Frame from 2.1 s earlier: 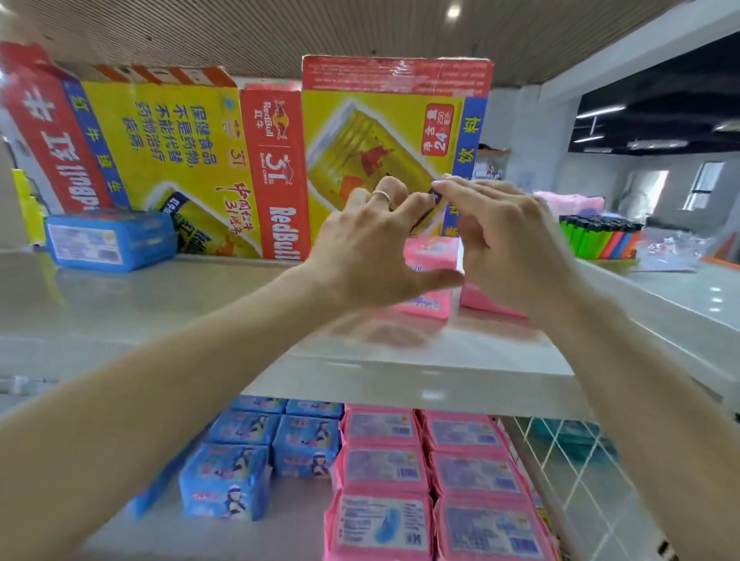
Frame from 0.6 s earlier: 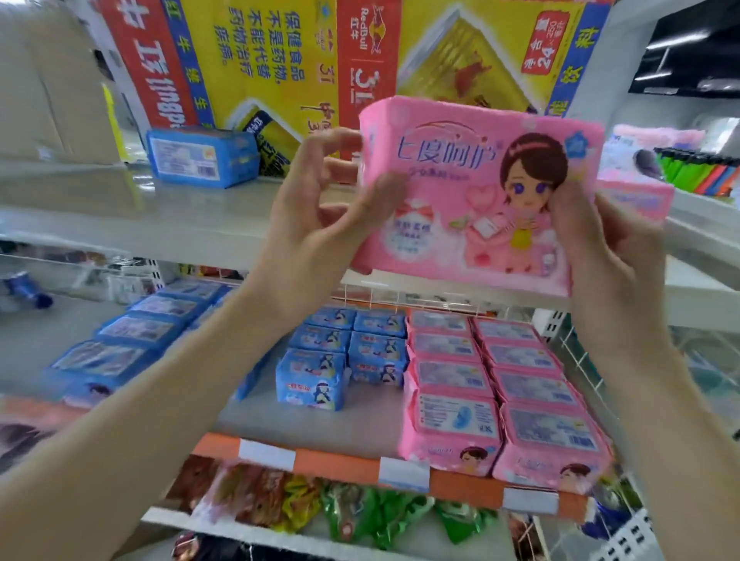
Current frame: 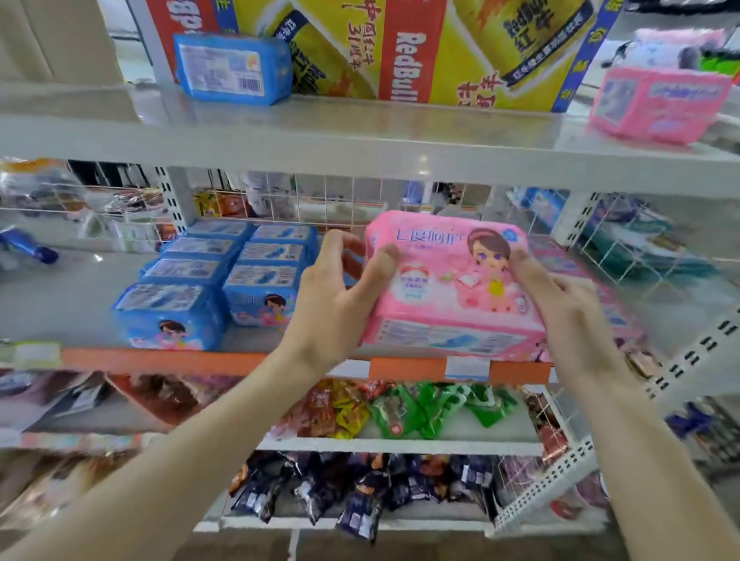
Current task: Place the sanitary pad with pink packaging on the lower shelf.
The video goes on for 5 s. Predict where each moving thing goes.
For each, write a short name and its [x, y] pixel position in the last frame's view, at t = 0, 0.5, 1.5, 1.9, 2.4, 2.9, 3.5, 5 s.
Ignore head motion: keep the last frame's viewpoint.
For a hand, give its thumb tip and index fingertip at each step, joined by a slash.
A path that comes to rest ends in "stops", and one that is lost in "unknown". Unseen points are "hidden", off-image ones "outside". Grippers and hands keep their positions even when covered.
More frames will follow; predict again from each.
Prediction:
pink sanitary pad pack: [453, 283] [429, 326] [583, 293] [558, 269] [551, 245] [556, 233] [552, 231] [559, 227]
left hand: [391, 247]/[373, 260] [405, 314]/[388, 288] [561, 302]/[526, 286] [544, 271]/[523, 271] [526, 253]/[516, 232] [531, 240]/[518, 231] [527, 236]/[513, 237] [549, 255]/[529, 233]
right hand: [520, 241]/[505, 304] [471, 320]/[455, 320] [624, 290]/[604, 280] [590, 260]/[580, 255] [582, 244]/[582, 232] [585, 228]/[593, 217] [568, 236]/[579, 215] [573, 234]/[583, 210]

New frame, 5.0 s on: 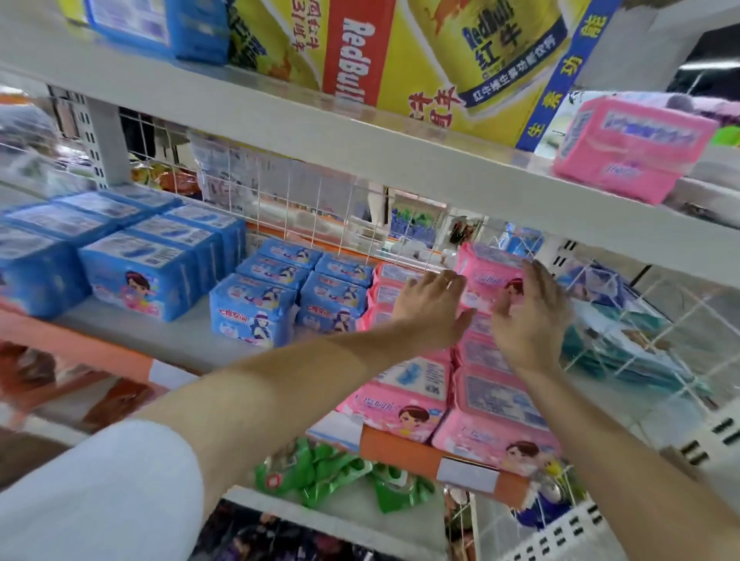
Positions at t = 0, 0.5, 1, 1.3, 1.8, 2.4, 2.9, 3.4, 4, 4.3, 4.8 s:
pink sanitary pad pack: [634, 148] [634, 148] [634, 148] [634, 148] [634, 148] [600, 128] [579, 57] outside outside outside outside
left hand: [472, 308]/[459, 278] [442, 325]/[431, 274] [323, 333]/[326, 245] [197, 314]/[246, 212] [383, 88]/[383, 44] [511, 31]/outside [486, 79]/outside [248, 34]/outside outside outside outside
right hand: [506, 290]/[526, 265] [449, 304]/[470, 262] [378, 326]/[457, 244] [274, 331]/[414, 216] [572, 30]/outside [574, 100]/[643, 75] [628, 13]/[635, 13] outside unknown

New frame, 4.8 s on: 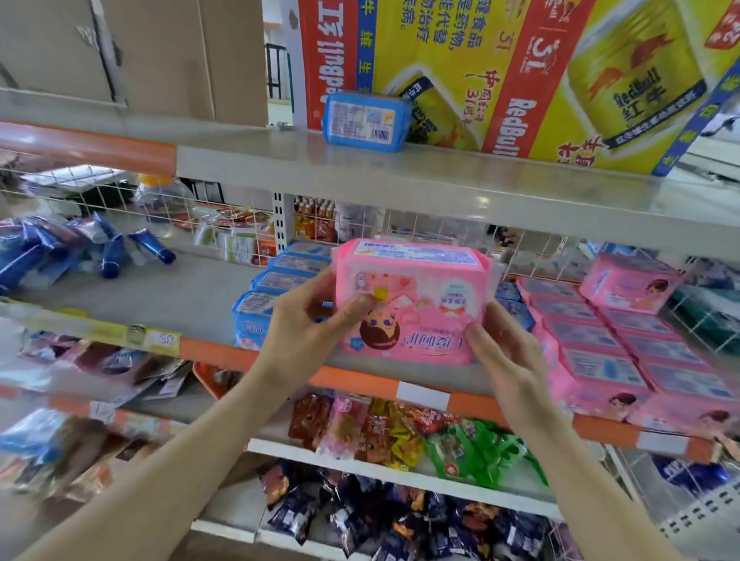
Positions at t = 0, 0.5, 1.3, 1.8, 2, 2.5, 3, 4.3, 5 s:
pink sanitary pad pack: [413, 302] [430, 307] [563, 332] [600, 316] [587, 309] [567, 286] [572, 280] [576, 268] [575, 277]
left hand: [371, 297]/[368, 270] [426, 370]/[404, 337] [540, 325]/[521, 314] [573, 320]/[575, 313] [561, 311]/[550, 291] [547, 289]/[536, 282] [543, 291]/[539, 275] [569, 284]/[562, 251] [640, 328]/[624, 281]
right hand: [465, 330]/[451, 304] [433, 375]/[439, 330] [619, 324]/[618, 316] [641, 333]/[635, 324] [624, 324]/[616, 311] [591, 299]/[593, 284] [594, 292]/[599, 283] [585, 276]/[657, 286] [625, 302]/[681, 264]

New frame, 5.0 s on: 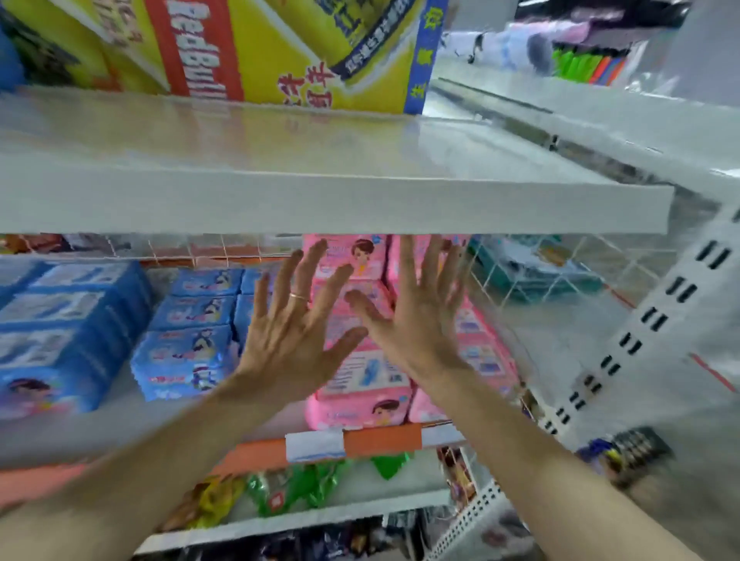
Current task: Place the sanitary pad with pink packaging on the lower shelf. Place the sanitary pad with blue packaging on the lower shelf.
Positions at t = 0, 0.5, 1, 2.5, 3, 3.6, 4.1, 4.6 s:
left hand: [364, 326]/[347, 262] [218, 361]/[181, 291] outside outside outside outside outside outside
right hand: [347, 293]/[411, 228] [277, 323]/[312, 249] outside outside outside outside outside outside

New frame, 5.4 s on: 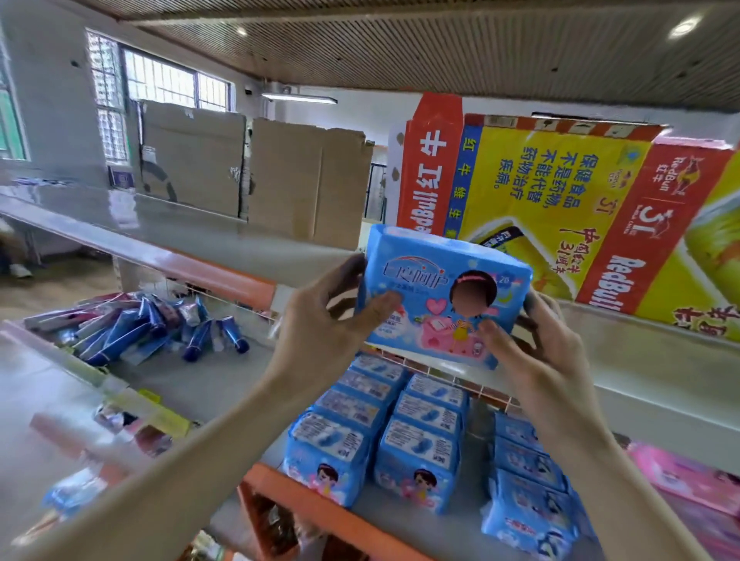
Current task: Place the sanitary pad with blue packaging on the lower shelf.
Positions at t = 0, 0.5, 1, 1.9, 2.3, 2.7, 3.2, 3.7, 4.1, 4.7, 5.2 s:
blue sanitary pad pack: [445, 296] [380, 382] [367, 466] [416, 497] [408, 503] [415, 494] [410, 487] [402, 484] [403, 485] [394, 487] [397, 488]
left hand: [395, 298]/[378, 258] [310, 394]/[309, 329] [311, 484]/[309, 413] [368, 514]/[377, 470] [367, 502]/[372, 482] [382, 535]/[365, 483] [371, 519]/[357, 485] [363, 505]/[368, 469] [365, 512]/[372, 468] [318, 423]/[320, 409] [319, 423]/[317, 409]
right hand: [477, 324]/[485, 278] [415, 434]/[442, 367] [406, 538]/[423, 471] [445, 559]/[463, 513] [444, 544]/[464, 513] [445, 541]/[459, 511] [436, 532]/[455, 507] [409, 532]/[446, 498] [409, 535]/[439, 501] [426, 457]/[453, 446] [419, 463]/[449, 450]

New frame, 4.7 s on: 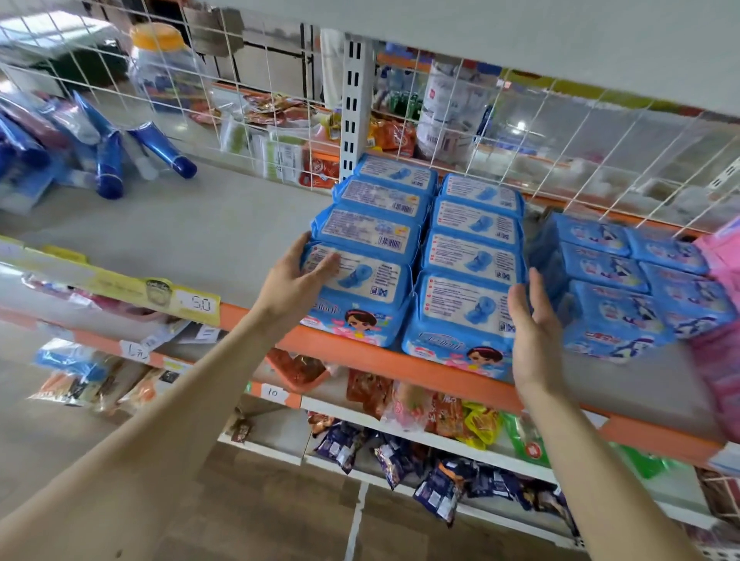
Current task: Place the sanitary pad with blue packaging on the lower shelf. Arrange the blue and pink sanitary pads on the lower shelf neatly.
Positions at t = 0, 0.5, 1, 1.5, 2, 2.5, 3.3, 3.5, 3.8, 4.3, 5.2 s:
left hand: [341, 258]/[335, 239] [342, 259]/[332, 239] [367, 225]/[336, 179] [397, 210]/[382, 176] [401, 213]/[382, 184] [381, 337]/[398, 259] [400, 351]/[410, 264] [404, 370]/[415, 274] [414, 380]/[416, 278] [625, 458]/[594, 334] [623, 415]/[637, 332]
right hand: [513, 284]/[532, 262] [490, 290]/[523, 268] [489, 250]/[523, 225] [473, 212]/[512, 191] [470, 219]/[504, 196] [427, 351]/[442, 271] [420, 339]/[445, 269] [410, 342]/[442, 273] [425, 351]/[463, 270] [693, 450]/[683, 337] [737, 423]/outside

